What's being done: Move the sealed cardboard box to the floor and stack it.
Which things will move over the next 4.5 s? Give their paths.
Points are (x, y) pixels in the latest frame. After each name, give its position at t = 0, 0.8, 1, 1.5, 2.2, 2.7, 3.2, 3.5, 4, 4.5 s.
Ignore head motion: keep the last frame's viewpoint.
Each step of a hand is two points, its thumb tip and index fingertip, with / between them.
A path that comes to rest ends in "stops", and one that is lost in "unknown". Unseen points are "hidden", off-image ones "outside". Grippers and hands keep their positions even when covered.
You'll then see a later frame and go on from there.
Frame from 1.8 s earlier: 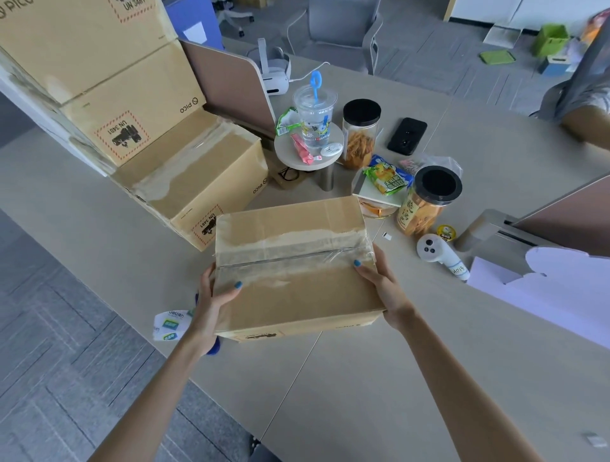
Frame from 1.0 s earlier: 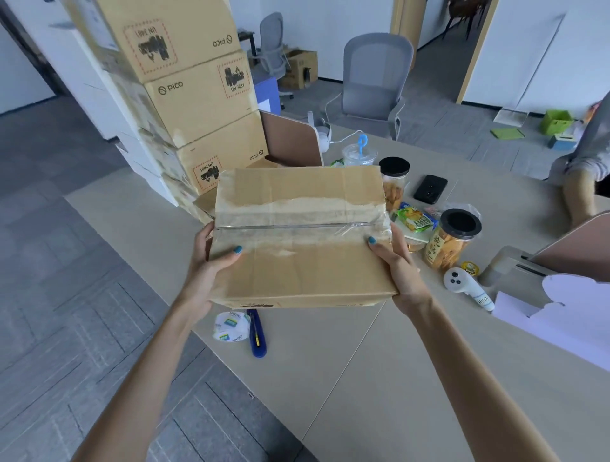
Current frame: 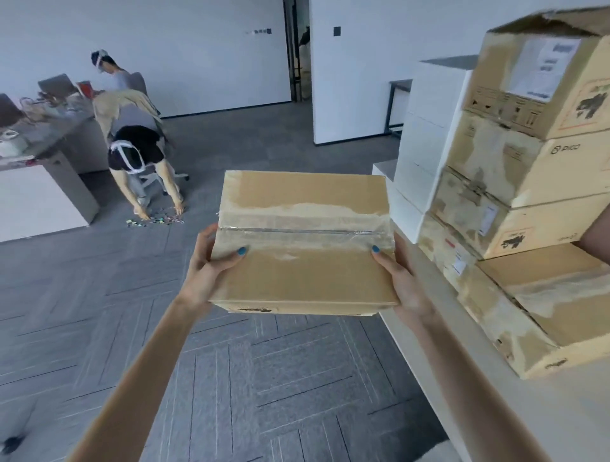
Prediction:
taped brown cardboard box: (305, 241) (264, 160) (268, 147) (284, 129) (337, 124) (369, 129) (392, 145) (396, 159) (388, 205) (387, 231)
left hand: (247, 255)/(231, 224) (225, 148)/(218, 136) (232, 130)/(227, 123) (254, 111)/(252, 104) (312, 99)/(315, 95) (350, 100)/(358, 96) (384, 110)/(394, 107) (396, 124)/(407, 122) (395, 172)/(407, 175) (392, 198)/(405, 206)
right hand: (373, 247)/(377, 224) (293, 147)/(298, 138) (293, 135)/(298, 127) (294, 116)/(300, 112) (339, 111)/(345, 108) (357, 113)/(364, 112) (373, 123)/(380, 128) (376, 134)/(381, 140) (369, 183)/(371, 186) (370, 212)/(370, 217)

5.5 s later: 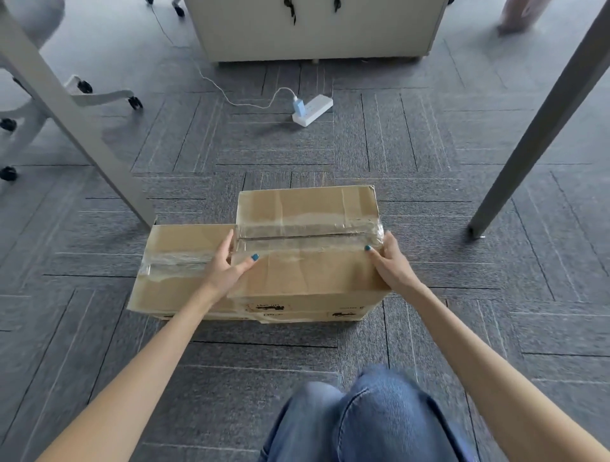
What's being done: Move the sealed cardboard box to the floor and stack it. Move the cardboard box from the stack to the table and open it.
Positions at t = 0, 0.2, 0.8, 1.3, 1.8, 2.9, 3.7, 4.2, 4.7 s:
left hand: (258, 256)/(233, 228) (254, 236)/(244, 201) unknown
right hand: (365, 247)/(379, 235) (373, 230)/(389, 204) unknown

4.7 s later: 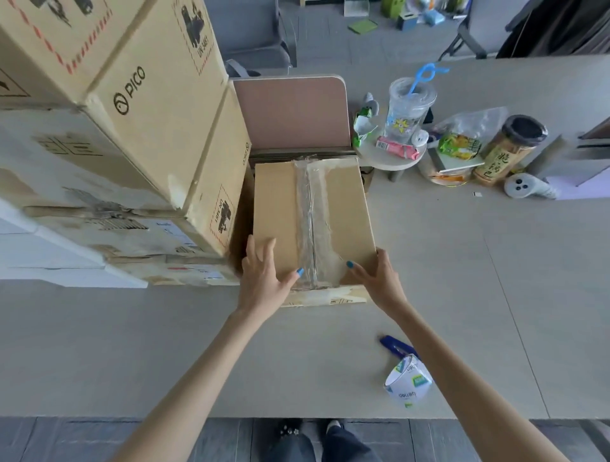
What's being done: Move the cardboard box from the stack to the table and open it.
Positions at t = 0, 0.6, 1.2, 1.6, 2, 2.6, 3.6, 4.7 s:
brown cardboard box with loose flaps: (313, 229) (351, 252) (350, 264) (358, 274) (352, 259) (350, 254) (342, 254) (344, 258)
left hand: (297, 270)/(273, 238) (341, 323)/(314, 264) (328, 307)/(317, 267) (291, 303)/(318, 267) (296, 300)/(283, 272) (307, 292)/(290, 262) (317, 251)/(314, 247) (313, 327)/(323, 314)
right hand: (349, 263)/(367, 254) (386, 300)/(412, 262) (398, 305)/(413, 277) (446, 274)/(431, 238) (433, 275)/(442, 250) (416, 278)/(403, 270) (371, 246)/(371, 238) (372, 320)/(370, 312)

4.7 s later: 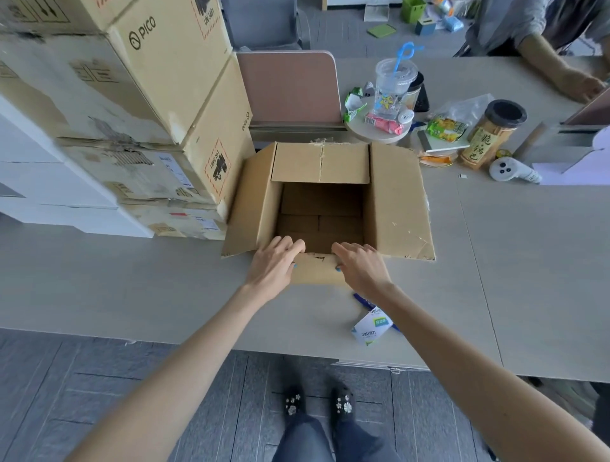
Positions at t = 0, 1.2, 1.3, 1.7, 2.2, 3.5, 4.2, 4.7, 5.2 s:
brown cardboard box with loose flaps: (322, 211) (324, 231) (325, 232) (320, 217) (326, 232) (322, 248) (322, 253) (314, 238) (314, 238)
left hand: (289, 266)/(297, 254) (303, 184)/(307, 168) (303, 183)/(307, 167) (295, 102)/(305, 99) (290, 167)/(291, 126) (276, 191)/(284, 152) (281, 189)/(281, 163) (279, 177)/(277, 157) (205, 254)/(202, 236)
right hand: (342, 265)/(340, 257) (340, 192)/(338, 170) (341, 186)/(338, 171) (348, 107)/(344, 100) (345, 164)/(345, 126) (345, 178)/(339, 150) (342, 181)/(332, 161) (330, 170)/(318, 147) (259, 238)/(247, 223)

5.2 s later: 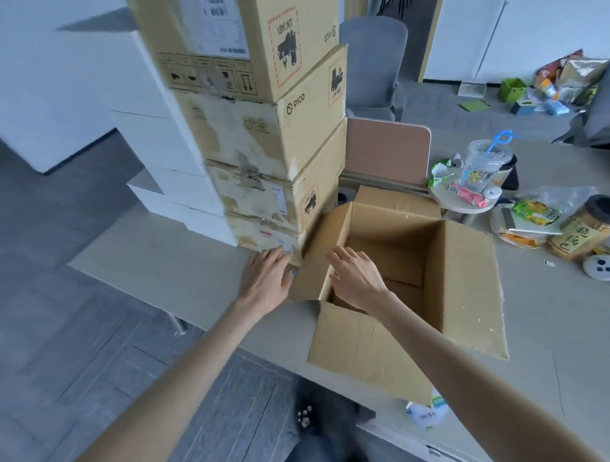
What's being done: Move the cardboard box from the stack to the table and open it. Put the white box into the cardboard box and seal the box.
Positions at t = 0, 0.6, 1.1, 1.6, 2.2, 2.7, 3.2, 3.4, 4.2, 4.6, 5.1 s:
white box: (150, 192) (150, 192) (150, 192) (150, 192) (150, 192) (156, 166) (155, 170) (145, 176) (41, 224) outside (27, 351)
left hand: (287, 272)/(288, 256) (115, 277)/(116, 263) (87, 235)/(92, 223) (115, 192)/(120, 182) (135, 192)/(146, 180) (136, 175)/(141, 158) (137, 181)/(142, 168) (125, 188)/(132, 173) (19, 244)/(29, 218) outside (8, 355)/(31, 305)
right hand: (335, 270)/(327, 255) (163, 266)/(160, 250) (128, 233)/(133, 223) (146, 206)/(151, 195) (140, 215)/(158, 193) (155, 183)/(174, 183) (147, 185)/(171, 183) (135, 193)/(160, 190) (31, 256)/(60, 246) outside (2, 411)/(47, 419)

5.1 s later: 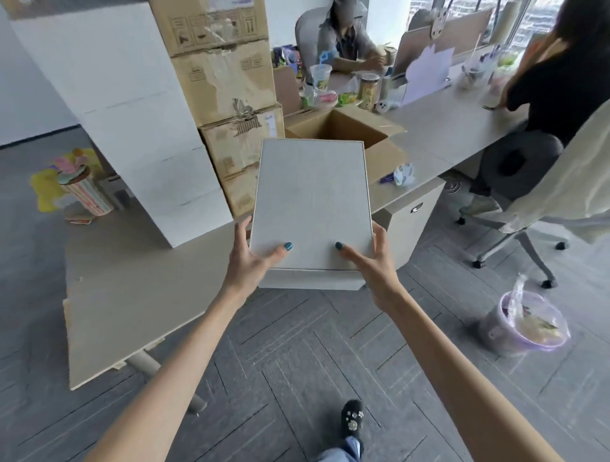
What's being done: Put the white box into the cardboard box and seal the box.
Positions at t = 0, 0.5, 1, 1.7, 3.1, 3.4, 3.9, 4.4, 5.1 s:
brown cardboard box with loose flaps: (348, 131) (348, 131) (348, 131) (348, 131) (348, 131) (348, 131) (348, 131) (372, 102) (370, 103)
white box: (312, 210) (392, 111) (400, 72) (365, 65) (355, 90) (354, 95) (366, 88) stops
left hand: (289, 248)/(263, 217) (367, 149)/(343, 128) (383, 105)/(357, 93) (353, 89)/(327, 93) (341, 134)/(319, 126) (340, 144)/(330, 136) (339, 150)/(337, 139) (333, 172)/(351, 151) (349, 152)/(337, 143)
right hand: (338, 246)/(360, 220) (408, 140)/(423, 123) (411, 95)/(412, 88) (370, 90)/(369, 86) (357, 128)/(356, 119) (357, 141)/(350, 125) (376, 134)/(359, 131) (394, 135)/(378, 136) (373, 138)/(362, 133)

